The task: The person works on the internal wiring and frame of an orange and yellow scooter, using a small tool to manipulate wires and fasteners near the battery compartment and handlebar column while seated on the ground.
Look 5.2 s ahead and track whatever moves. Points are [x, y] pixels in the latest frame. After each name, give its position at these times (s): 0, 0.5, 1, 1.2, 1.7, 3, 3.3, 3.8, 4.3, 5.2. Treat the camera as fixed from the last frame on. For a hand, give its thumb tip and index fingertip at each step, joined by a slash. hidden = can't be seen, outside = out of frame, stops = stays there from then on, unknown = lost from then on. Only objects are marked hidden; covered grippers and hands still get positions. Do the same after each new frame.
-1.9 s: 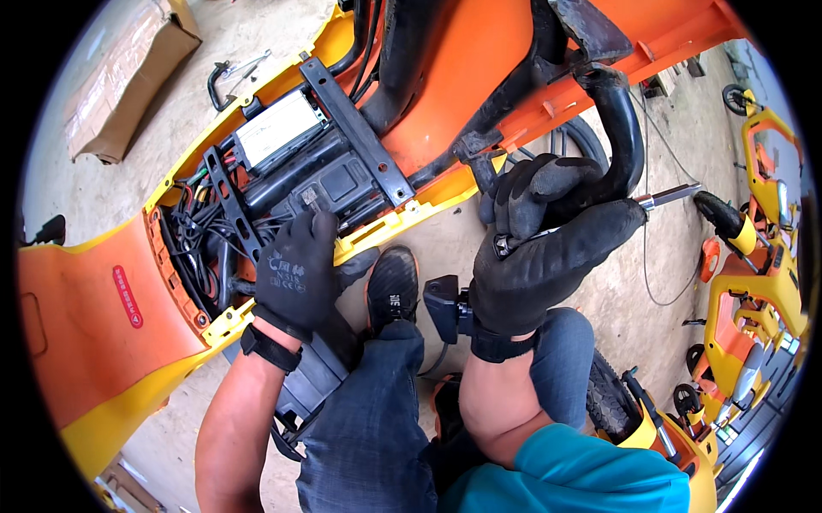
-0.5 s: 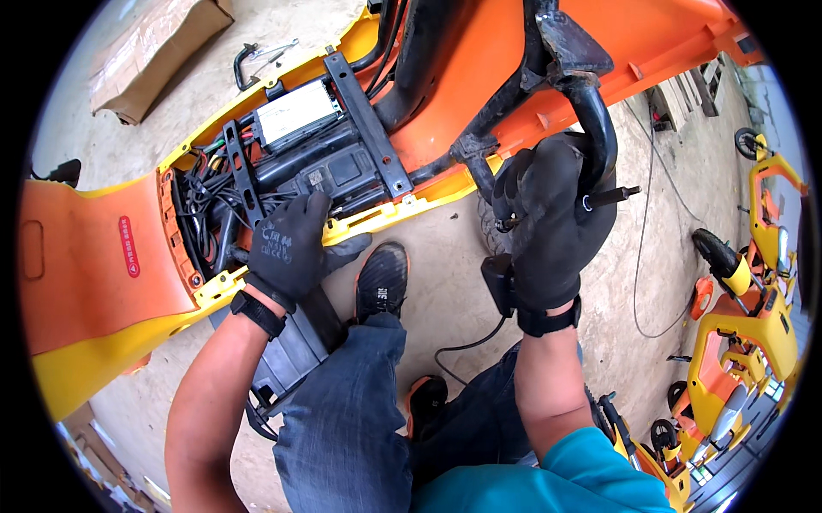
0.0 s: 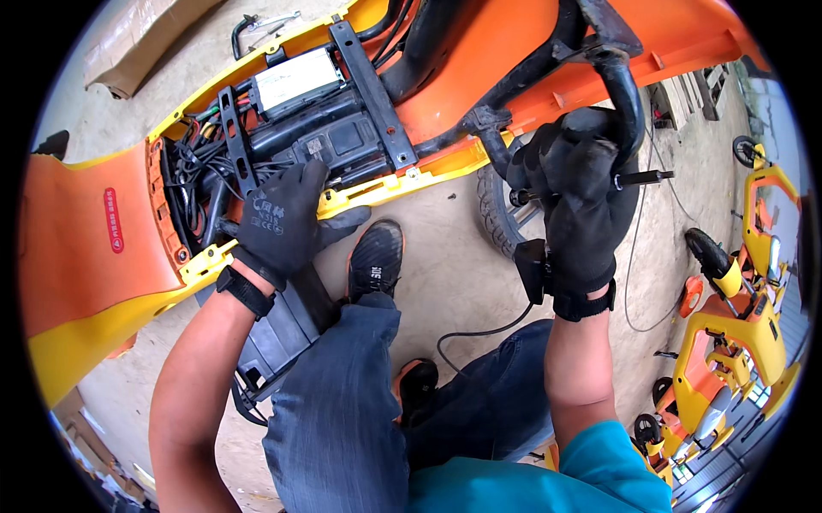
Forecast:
metal socket wrench with bit: [593, 186] [577, 216] [564, 225] [554, 227] [567, 233] [650, 189] [655, 190] [645, 189] [627, 187] [644, 192]
small black-handled screwdriver: hidden [318, 164] [416, 151] [432, 146] [442, 138] [438, 143] [452, 135] [456, 133] stops
left hand: [355, 208]/[322, 180] [328, 178]/[314, 156] [408, 176]/[415, 136] [434, 170]/[436, 127] [440, 156]/[440, 119] [449, 151]/[450, 131] [453, 152]/[452, 128] [450, 149]/[452, 134] [453, 156]/[448, 137] [449, 156]/[448, 121]
right hand: [594, 152]/[566, 117] [607, 183]/[571, 136] [556, 211]/[544, 195] [573, 215]/[551, 195] [580, 205]/[569, 191] [623, 169]/[678, 122] [623, 178]/[685, 130] [621, 171]/[693, 128] [659, 156]/[654, 118] [631, 172]/[681, 125]

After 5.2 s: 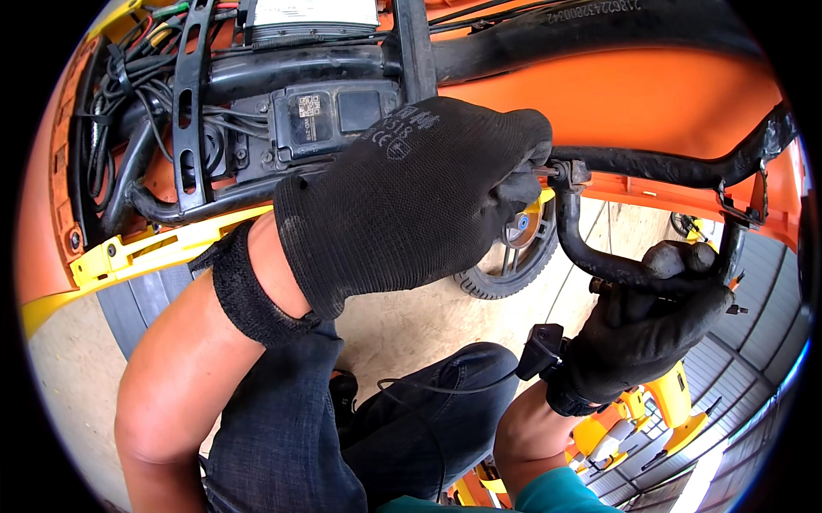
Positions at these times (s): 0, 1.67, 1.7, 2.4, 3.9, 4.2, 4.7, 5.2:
metal socket wrench with bit: [670, 298] [623, 320] [607, 324] [468, 310] [651, 234] [679, 225] [641, 200] [616, 232]
small black-handled screwdriver: [534, 171] [533, 171] [534, 172] [509, 148] hidden hidden hidden [507, 150]
left hand: [512, 196]/[522, 151] [511, 195]/[526, 164] [512, 194]/[526, 165] [507, 163]/[476, 158] [444, 127]/[448, 132] [399, 105]/[429, 101] [485, 156]/[473, 166] [489, 173]/[516, 148]
right hand: [670, 279]/[719, 255] [660, 313]/[630, 276] [647, 313]/[611, 280] [468, 325]/[450, 294] [634, 263]/[632, 237] [627, 258]/[633, 241] [609, 246]/[617, 234] [602, 259]/[605, 244]

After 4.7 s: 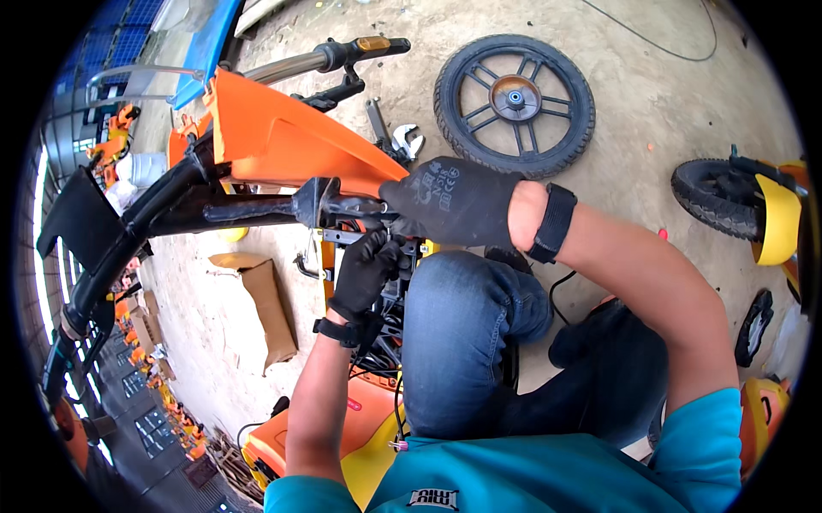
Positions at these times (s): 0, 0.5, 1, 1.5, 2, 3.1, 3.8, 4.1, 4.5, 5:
metal socket wrench with bit: [376, 215] [410, 197] [429, 182] [434, 175] [431, 169] [448, 229] [429, 309] [420, 293] [393, 298] [396, 305]
small black-handled screwdriver: hidden [398, 226] [405, 228] [403, 224] [406, 222] [401, 220] [406, 219] [415, 213] hidden hidden
left hand: [398, 243]/[406, 242] [406, 240]/[399, 214] [408, 238]/[406, 209] [411, 233]/[408, 206] [413, 232]/[407, 207] [411, 229]/[407, 208] [414, 226]/[409, 205] [417, 220]/[407, 199] [423, 221]/[429, 218] [426, 224]/[429, 224]
right hand: [408, 220]/[407, 203] [420, 217]/[422, 195] [434, 209]/[425, 188] [432, 201]/[430, 181] [434, 194]/[435, 171] [426, 242]/[431, 226] [437, 315]/[426, 294] [432, 322]/[425, 300] [400, 321]/[394, 298] [405, 327]/[402, 307]

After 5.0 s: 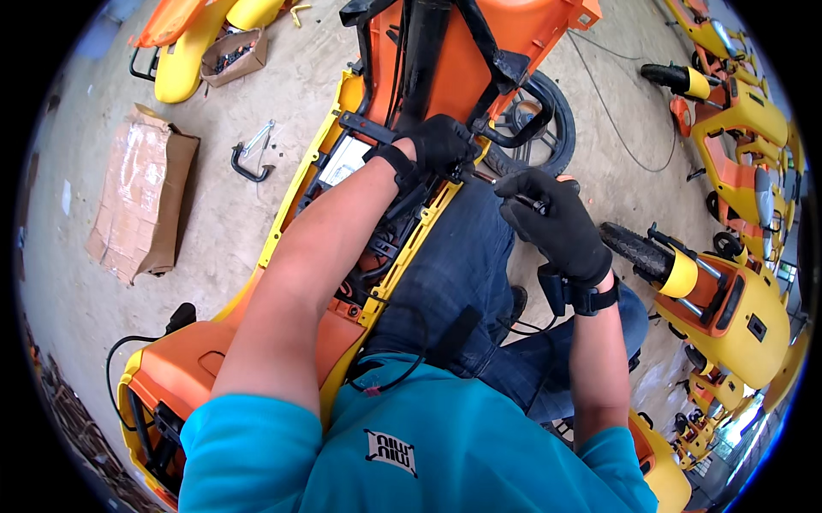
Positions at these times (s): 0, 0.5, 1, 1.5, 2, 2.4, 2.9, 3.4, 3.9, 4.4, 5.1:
metal socket wrench with bit: [503, 187] [502, 184] [484, 155] [458, 142] [433, 131] [446, 141] [423, 149] [418, 145] [438, 149] [431, 133] [411, 130]
left hand: [481, 153]/[474, 156] [483, 151]/[474, 158] [474, 160]/[467, 158] [464, 164]/[469, 154] [462, 164]/[472, 155] [458, 159]/[466, 154] [463, 150]/[469, 151] [464, 147]/[462, 151] [443, 130]/[455, 134] [454, 113]/[452, 132] [440, 115]/[443, 133]
right hand: [507, 210]/[500, 194] [503, 195]/[491, 183] [479, 158]/[466, 153] [452, 150]/[452, 142] [444, 153]/[441, 141] [452, 162]/[455, 148] [437, 166]/[448, 154] [442, 170]/[458, 165] [444, 166]/[455, 162] [441, 164]/[456, 158] [459, 141]/[440, 153]

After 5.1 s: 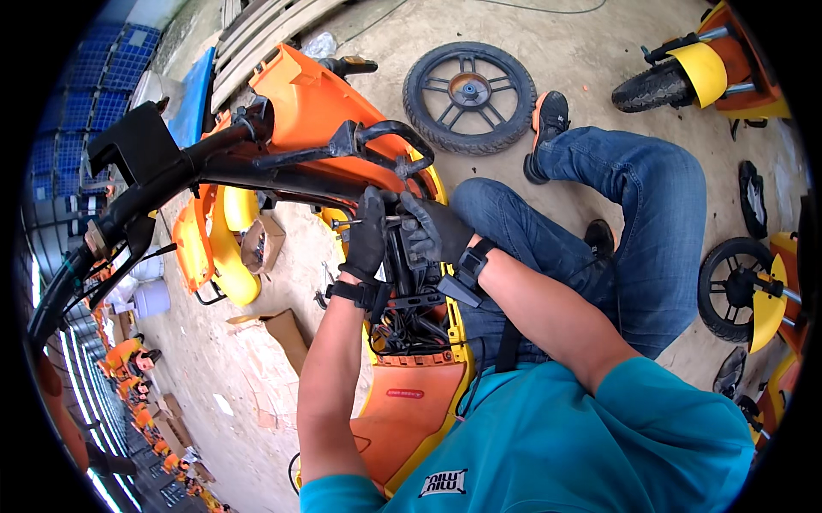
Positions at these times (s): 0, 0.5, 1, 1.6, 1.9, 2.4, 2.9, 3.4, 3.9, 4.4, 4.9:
metal socket wrench with bit: [369, 221] [365, 228] [372, 232] [387, 233] [380, 221] [375, 226] [375, 228] [374, 228] [373, 232] [386, 217] [378, 218]
left hand: [372, 195]/[392, 197] [363, 230]/[367, 213] [373, 238]/[366, 238] [399, 236]/[398, 228] [383, 225]/[384, 218] [374, 230]/[373, 227] [378, 230]/[369, 230] [375, 231]/[369, 235] [378, 232]/[371, 234] [387, 215]/[380, 210] [369, 215]/[370, 211]

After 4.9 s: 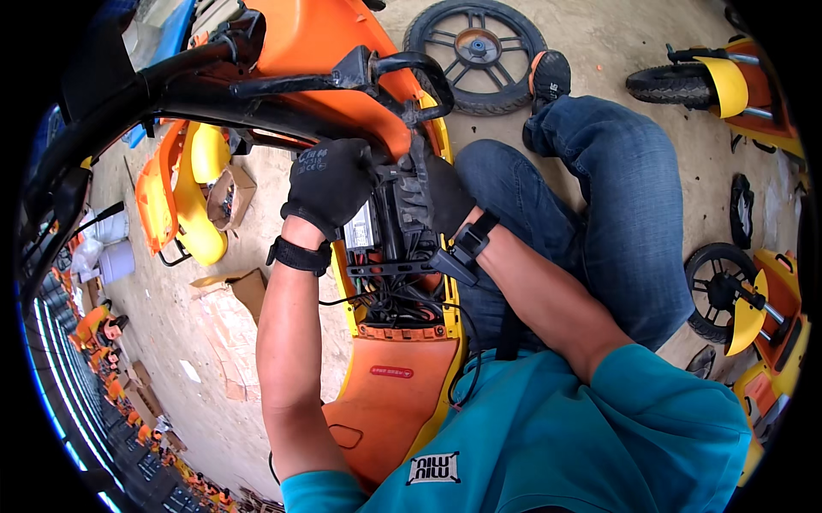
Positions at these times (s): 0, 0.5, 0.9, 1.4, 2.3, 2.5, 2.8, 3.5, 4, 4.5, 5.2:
metal socket wrench with bit: [376, 171] [367, 174] [374, 170] [385, 166] [390, 163] [391, 163] [366, 168] [371, 169] [374, 170] [370, 176] [348, 172]
left hand: [367, 166]/[367, 162] [380, 179]/[366, 179] [407, 153]/[399, 153] [372, 164]/[368, 159] [400, 156]/[392, 153] [380, 157]/[373, 155] [372, 168]/[359, 169] [398, 153]/[387, 148] [362, 169]/[360, 167] [351, 181]/[352, 186] [354, 185]/[350, 189]
right hand: [419, 135]/[403, 167] [416, 137]/[402, 158] [416, 137]/[401, 165] [419, 136]/[403, 166] [416, 139]/[395, 161] [416, 138]/[399, 166] [415, 140]/[399, 159] [416, 137]/[401, 167] [414, 132]/[398, 154] [405, 161]/[390, 171] [413, 169]/[408, 165]

